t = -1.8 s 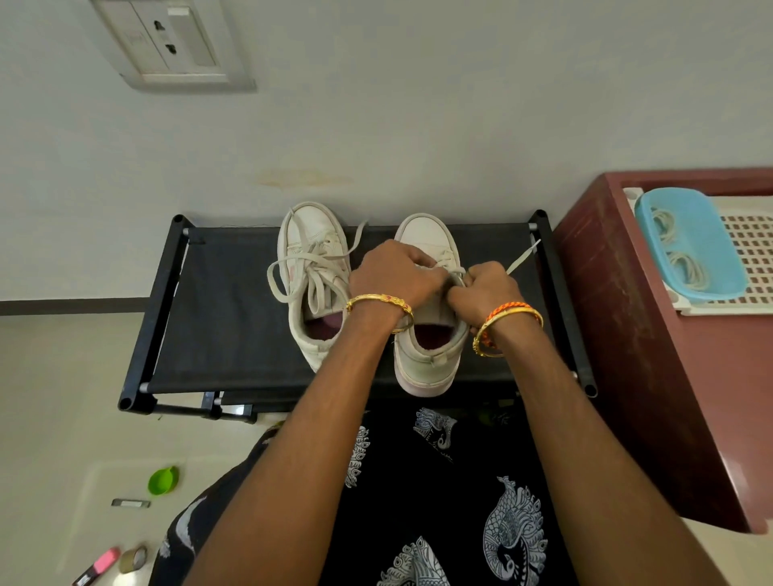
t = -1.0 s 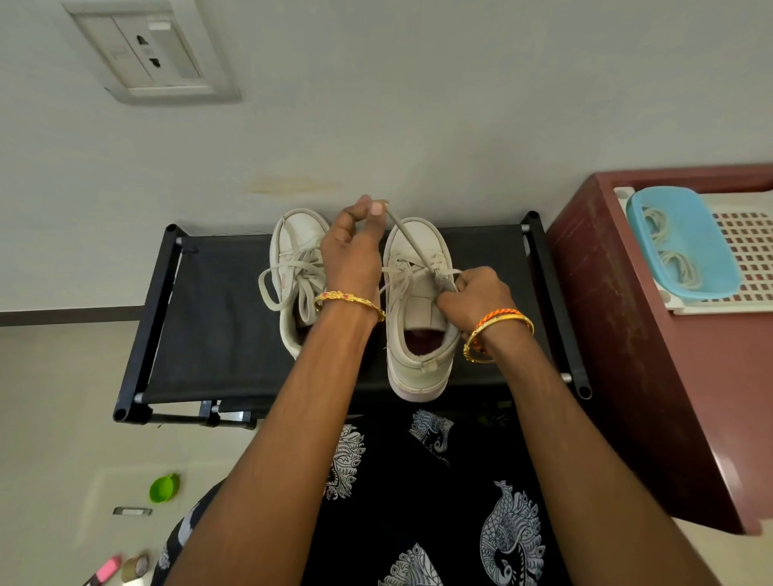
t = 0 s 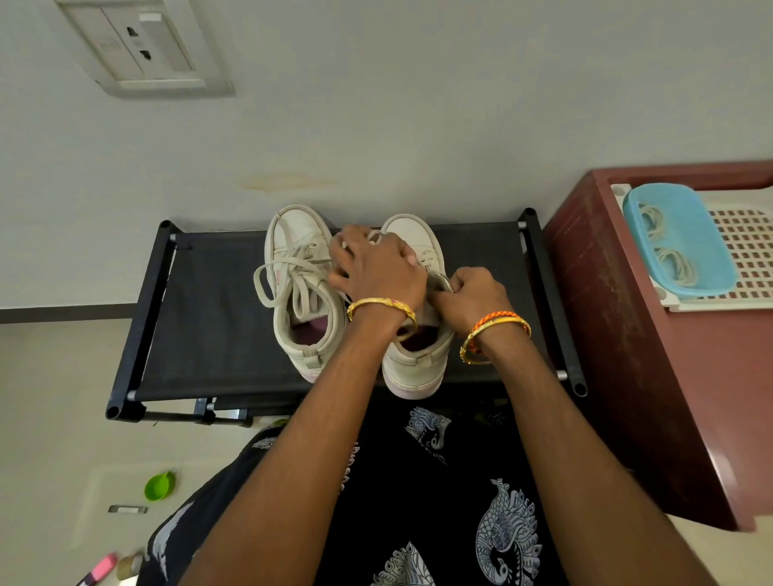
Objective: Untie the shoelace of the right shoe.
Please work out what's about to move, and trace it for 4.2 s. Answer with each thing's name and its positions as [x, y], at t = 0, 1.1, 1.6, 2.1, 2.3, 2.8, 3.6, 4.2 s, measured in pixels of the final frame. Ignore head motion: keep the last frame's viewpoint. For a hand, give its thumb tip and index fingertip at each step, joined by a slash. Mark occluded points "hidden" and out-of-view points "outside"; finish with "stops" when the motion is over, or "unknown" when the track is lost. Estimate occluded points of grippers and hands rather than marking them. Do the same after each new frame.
white shoelace: [425, 266] [416, 264] [412, 261] [401, 266] [410, 265] [401, 268] [394, 266] [412, 263]
left hand: [406, 258]/[411, 257] [416, 251]/[413, 251] [396, 242]/[395, 261] [351, 215]/[292, 179] [382, 236]/[344, 207] [404, 287]/[393, 285] [402, 293]/[384, 283] [401, 293]/[382, 281]
right hand: [431, 293]/[447, 300] [429, 292]/[443, 295] [427, 292]/[445, 291] [432, 293]/[449, 296] [433, 287]/[449, 284] [418, 266]/[414, 261] [411, 269]/[410, 265] [461, 227]/[463, 225]

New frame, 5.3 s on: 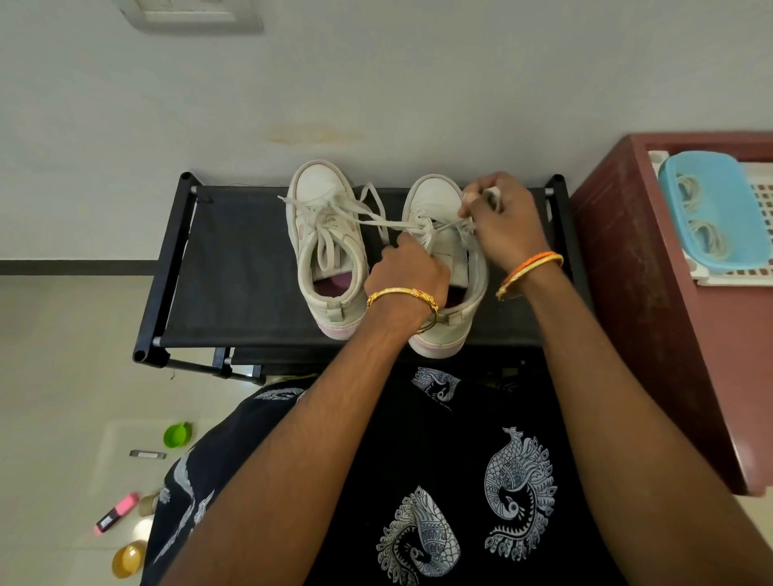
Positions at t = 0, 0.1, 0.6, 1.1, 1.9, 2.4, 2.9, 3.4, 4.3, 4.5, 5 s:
white shoelace: [435, 227] [432, 227] [431, 226] [433, 228] [437, 227] [424, 226] [441, 224] [461, 227] [468, 227] [460, 222] [460, 221]
left hand: [428, 252]/[410, 247] [430, 252]/[410, 248] [430, 253]/[410, 248] [434, 253]/[410, 248] [431, 257]/[410, 249] [432, 258]/[409, 251] [431, 258]/[408, 250] [447, 209]/[435, 203] [453, 221]/[448, 217] [444, 215]/[450, 216] [445, 210]/[445, 214]
right hand: [468, 204]/[458, 205] [450, 225]/[439, 225] [447, 226]/[448, 221] [455, 222]/[445, 222] [482, 213]/[486, 213] [437, 235]/[438, 229] [483, 212]/[487, 219] [462, 245]/[480, 226] [469, 235]/[477, 235] stops

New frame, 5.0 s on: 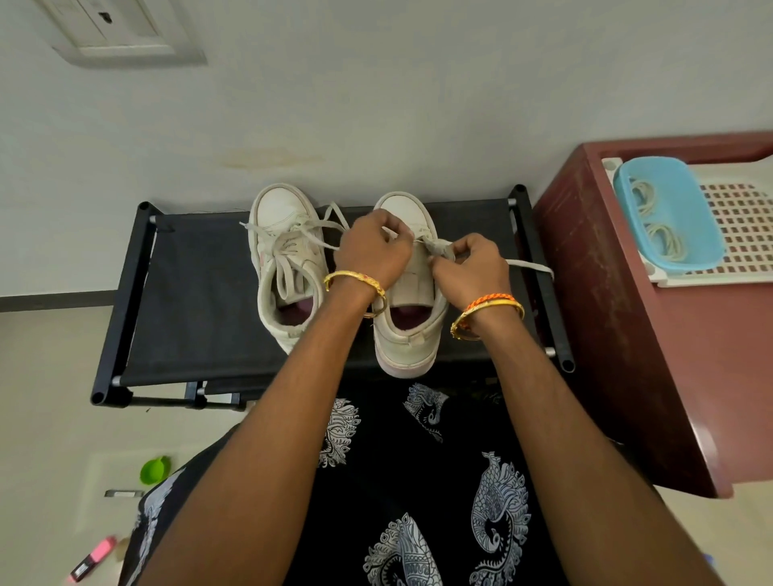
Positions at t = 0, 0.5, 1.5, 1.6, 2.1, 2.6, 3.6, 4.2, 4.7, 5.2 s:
white shoelace: [420, 239] [427, 243] [394, 239] [402, 239] [416, 241] [392, 227] [399, 226] [411, 241] [402, 236] [371, 248]
left hand: [406, 229]/[406, 233] [413, 238]/[410, 247] [379, 213]/[388, 209] [399, 230]/[405, 232] [413, 237]/[411, 243] [361, 186]/[365, 185] [385, 191]/[394, 195] [424, 245]/[426, 246] [396, 231]/[386, 251] [333, 221]/[279, 168]
right hand: [433, 257]/[443, 253] [429, 257]/[439, 254] [433, 259]/[443, 252] [433, 260]/[442, 253] [431, 260]/[442, 252] [432, 260]/[441, 248] [431, 263]/[441, 253] [429, 264]/[439, 252] [431, 264]/[442, 251] [407, 243]/[400, 228]

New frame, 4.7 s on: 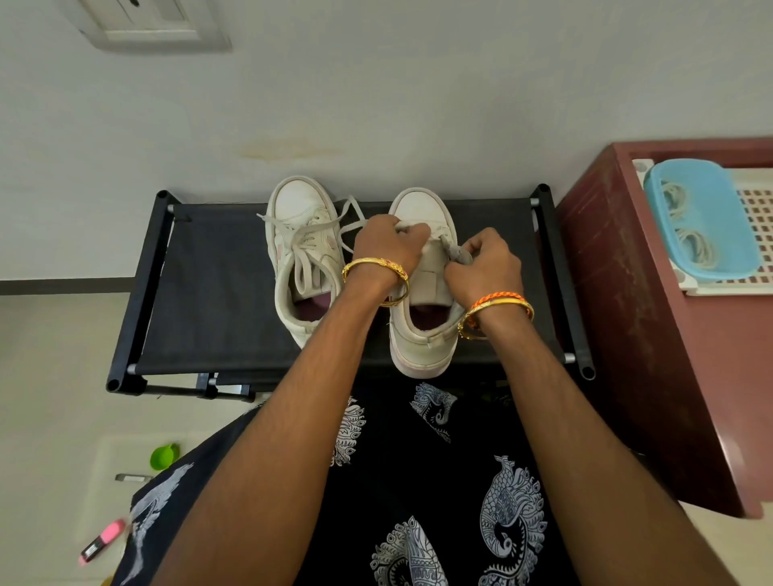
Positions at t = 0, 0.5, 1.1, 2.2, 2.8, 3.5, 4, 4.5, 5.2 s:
white shoelace: [423, 233] [392, 244] [395, 239] [398, 235] [406, 235] stops
left hand: [416, 228]/[406, 248] [353, 215]/[300, 160] [417, 271]/[401, 263] [407, 273]/[406, 246] [402, 274]/[400, 233] [404, 271]/[402, 246] [400, 271]/[400, 235] [407, 269]/[406, 240] [410, 270]/[403, 234]
right hand: [451, 262]/[462, 250] [427, 241]/[420, 225] [424, 239]/[417, 237] [419, 238]/[413, 233] [468, 188]/[473, 184] [417, 236]/[415, 235] [466, 182]/[469, 183] [419, 240]/[416, 240] [442, 204]/[441, 201]

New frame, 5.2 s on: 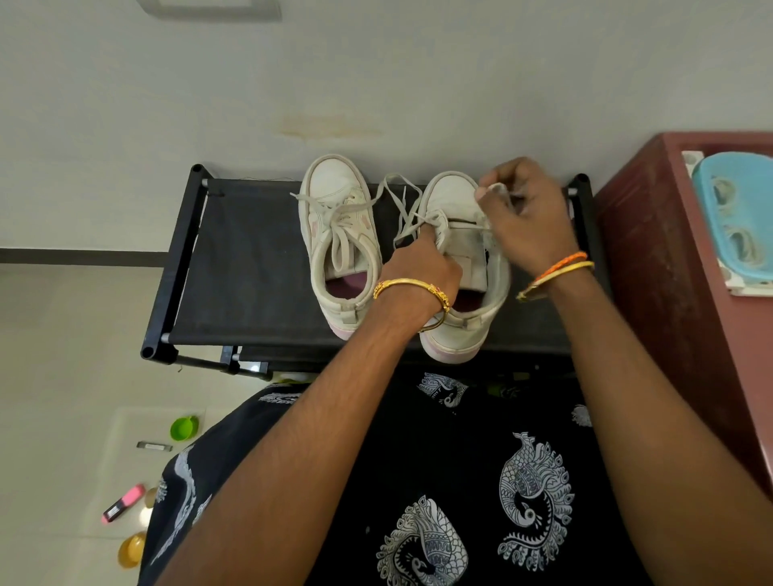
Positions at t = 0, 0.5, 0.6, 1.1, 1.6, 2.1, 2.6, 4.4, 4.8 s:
white shoelace: [440, 216] [445, 219] [446, 219] [469, 219] [487, 217] [487, 221] [450, 216] [460, 225] [447, 219]
left hand: [443, 255]/[436, 219] [438, 252]/[431, 254] [438, 253]/[432, 255] [438, 254]/[430, 258] [462, 190]/[458, 179] [467, 204]/[463, 205] [415, 204]/[431, 208] [459, 217]/[462, 216] [419, 190]/[429, 206]
right hand: [482, 188]/[481, 185] [467, 216]/[465, 214] [471, 214]/[468, 211] [554, 190]/[554, 188] [482, 239]/[513, 214] [493, 241]/[494, 243] [484, 238]/[488, 243] [471, 242]/[477, 241] unknown

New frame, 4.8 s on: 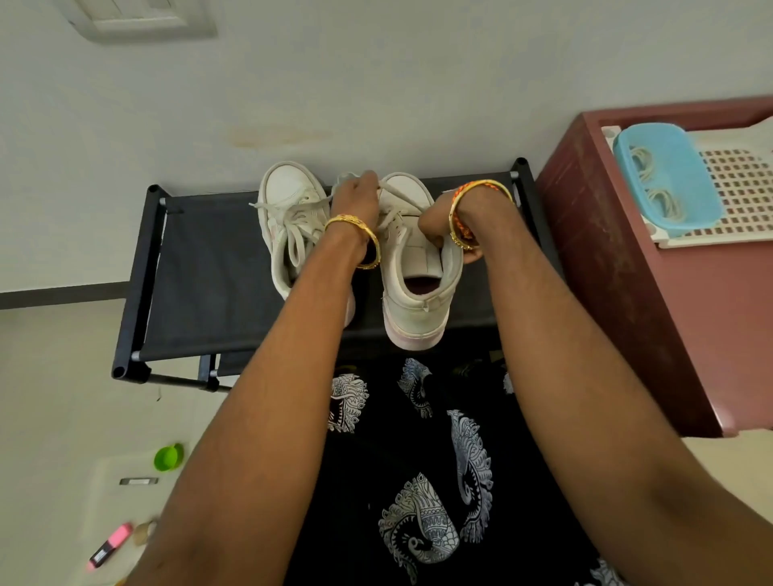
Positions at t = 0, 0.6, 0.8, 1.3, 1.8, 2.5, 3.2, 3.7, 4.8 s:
white shoelace: [396, 205] [414, 210] [412, 216] [400, 192] [424, 214] [406, 197] [419, 212] [417, 213] [367, 206]
left hand: [369, 183]/[380, 196] [406, 207]/[410, 202] [404, 204]/[404, 207] [364, 159]/[368, 162] [419, 211]/[409, 202] [389, 177]/[390, 182] [420, 208]/[413, 207] [412, 208]/[408, 211] [406, 249]/[399, 249]

